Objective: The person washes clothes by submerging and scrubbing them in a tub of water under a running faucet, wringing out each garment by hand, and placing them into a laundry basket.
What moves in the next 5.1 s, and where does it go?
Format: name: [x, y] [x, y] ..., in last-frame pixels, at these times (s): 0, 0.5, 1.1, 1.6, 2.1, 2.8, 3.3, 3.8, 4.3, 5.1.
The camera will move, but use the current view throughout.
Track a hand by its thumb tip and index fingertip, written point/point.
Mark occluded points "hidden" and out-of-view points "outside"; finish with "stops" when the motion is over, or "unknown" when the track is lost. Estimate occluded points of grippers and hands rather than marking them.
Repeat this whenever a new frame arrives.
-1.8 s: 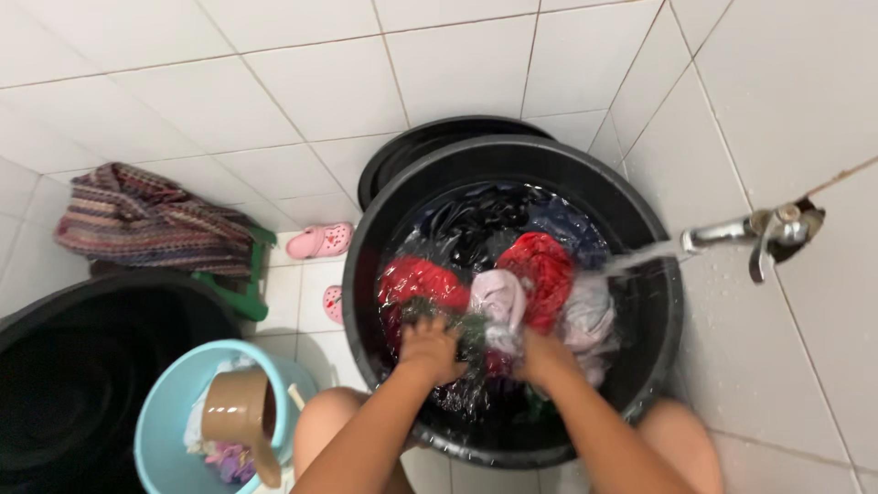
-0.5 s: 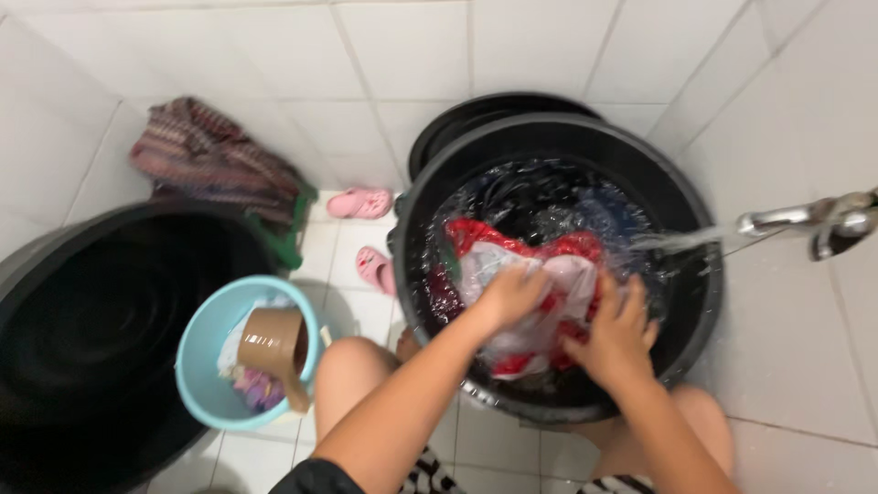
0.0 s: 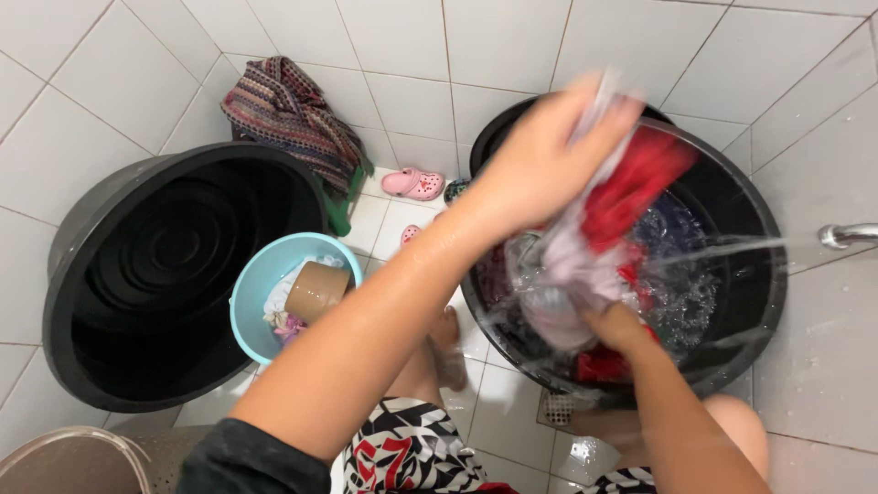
pink and red clothes: [597, 233] [635, 222] [594, 250] [593, 241] [679, 265] [565, 235] [14, 458] outside hidden hidden
maroon garment: [495, 272] [495, 272] [495, 272] [495, 272] [495, 272] [495, 272] [495, 272] [495, 272] [495, 272] [581, 305]
left hand: [626, 130]/[626, 117] [584, 331]/[550, 242] [564, 259]/[560, 227] [564, 215]/[606, 195] [671, 308]/[702, 248] [544, 251]/[543, 209] outside [189, 467]/[167, 474] [452, 280]/[446, 257] [504, 239]/[502, 220]
right hand: [581, 310]/[595, 295] [699, 219]/[686, 172] [714, 227]/[641, 202] [636, 232]/[695, 158] [659, 203]/[631, 192] [570, 197]/[554, 203] outside [235, 387]/[223, 352] [542, 279]/[553, 255] [636, 302]/[656, 293]

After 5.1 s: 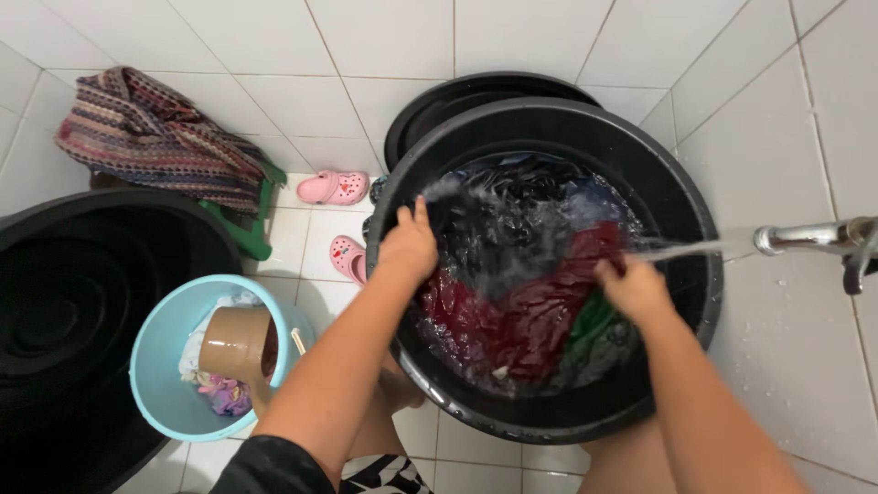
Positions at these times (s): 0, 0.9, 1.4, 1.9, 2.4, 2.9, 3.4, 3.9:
maroon garment: [521, 313] [678, 335] [559, 282] [495, 308] stops
black garment: hidden hidden [514, 354] [516, 347] [727, 183] [514, 306] [550, 291] [621, 302]
green and white shorts: [593, 329] [679, 347] [607, 304] stops
left hand: [435, 243]/[431, 220] [458, 238]/[475, 205] [466, 325]/[475, 288] [492, 386]/[494, 340] [486, 219]/[454, 191] [470, 354]/[452, 310] [532, 341]/[513, 280] [601, 344]/[594, 281]
right hand: [583, 284]/[602, 269] [740, 190]/[763, 165] [563, 360]/[568, 316] [520, 380]/[536, 328] outside [546, 293]/[565, 287] [599, 288]/[601, 282] [687, 290]/[626, 261]

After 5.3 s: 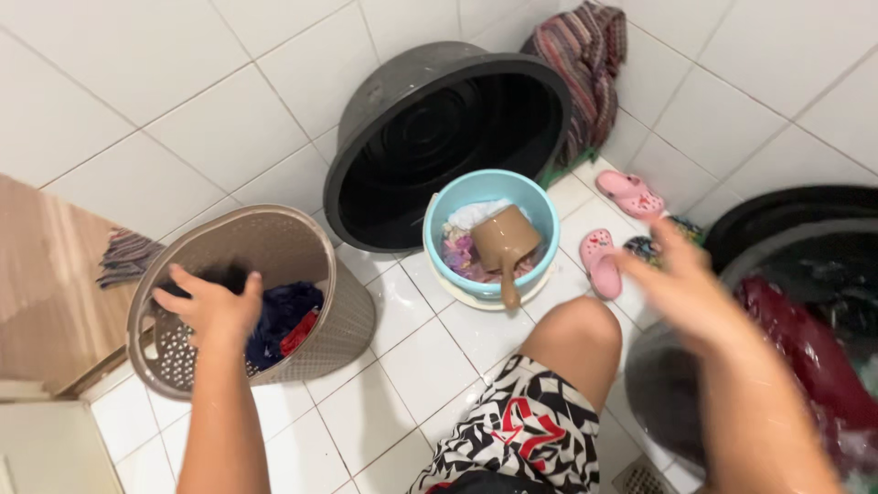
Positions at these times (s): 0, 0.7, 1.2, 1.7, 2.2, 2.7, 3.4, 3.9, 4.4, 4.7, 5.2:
maroon garment: [809, 357] [838, 396] outside [777, 407] outside outside outside [739, 429] outside outside outside
left hand: [265, 269]/[186, 267] [728, 392]/[761, 359] [829, 481]/[805, 455] [714, 412]/[755, 384] [862, 456]/[858, 366] [837, 458]/[848, 415] [848, 377]/[855, 363] [690, 408]/[705, 390] outside outside [794, 313]/[829, 295]
right hand: [620, 257]/[648, 216] outside outside [735, 463]/[767, 445] outside outside outside [692, 460]/[726, 425] [835, 421]/[834, 401] outside outside

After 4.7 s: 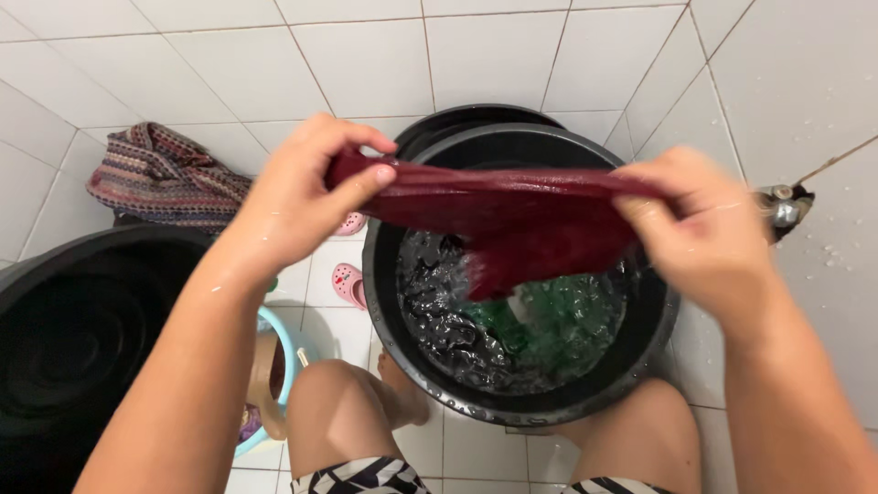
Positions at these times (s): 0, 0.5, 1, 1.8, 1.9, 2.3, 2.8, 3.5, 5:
maroon garment: [514, 220] [508, 264] [507, 308] [534, 249] [517, 268] [531, 269] [367, 299] outside hidden
green and white shorts: [542, 313] [542, 313] [542, 313] [542, 313] [542, 313] [542, 313] [542, 313] [542, 313] [631, 186]
left hand: [393, 171]/[388, 140] [426, 248]/[429, 221] [493, 342]/[484, 292] [515, 293]/[506, 258] [505, 291]/[514, 270] [538, 269]/[533, 244] [368, 300]/[360, 279] outside/[173, 487] [505, 269]/[502, 228]
right hand: [626, 203]/[614, 195] [562, 249]/[568, 250] [519, 312]/[519, 301] [597, 215]/[566, 198] [541, 237]/[550, 217] [564, 224]/[535, 228] [426, 243]/[399, 266] [303, 378]/[297, 359] [723, 78]/[748, 96]

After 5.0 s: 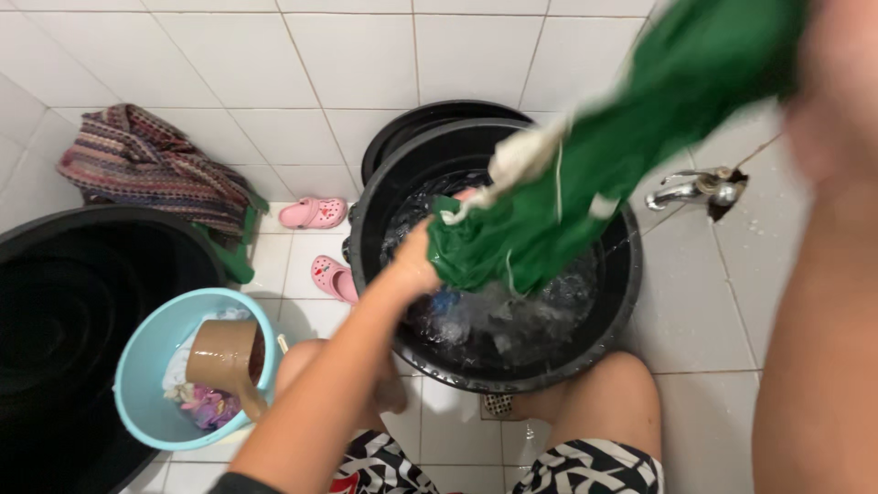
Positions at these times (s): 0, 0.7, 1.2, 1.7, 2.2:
green and white shorts: [597, 172] [495, 250] [521, 239] [492, 264] [476, 285]
left hand: [483, 248]/[480, 212] [489, 309]/[451, 243] [491, 228]/[498, 208] [450, 239]/[478, 237] [476, 288]/[468, 256]
right hand: [665, 58]/[688, 78] [531, 210]/[535, 229] [597, 219]/[535, 186] [516, 236]/[514, 234] [493, 241]/[472, 254]

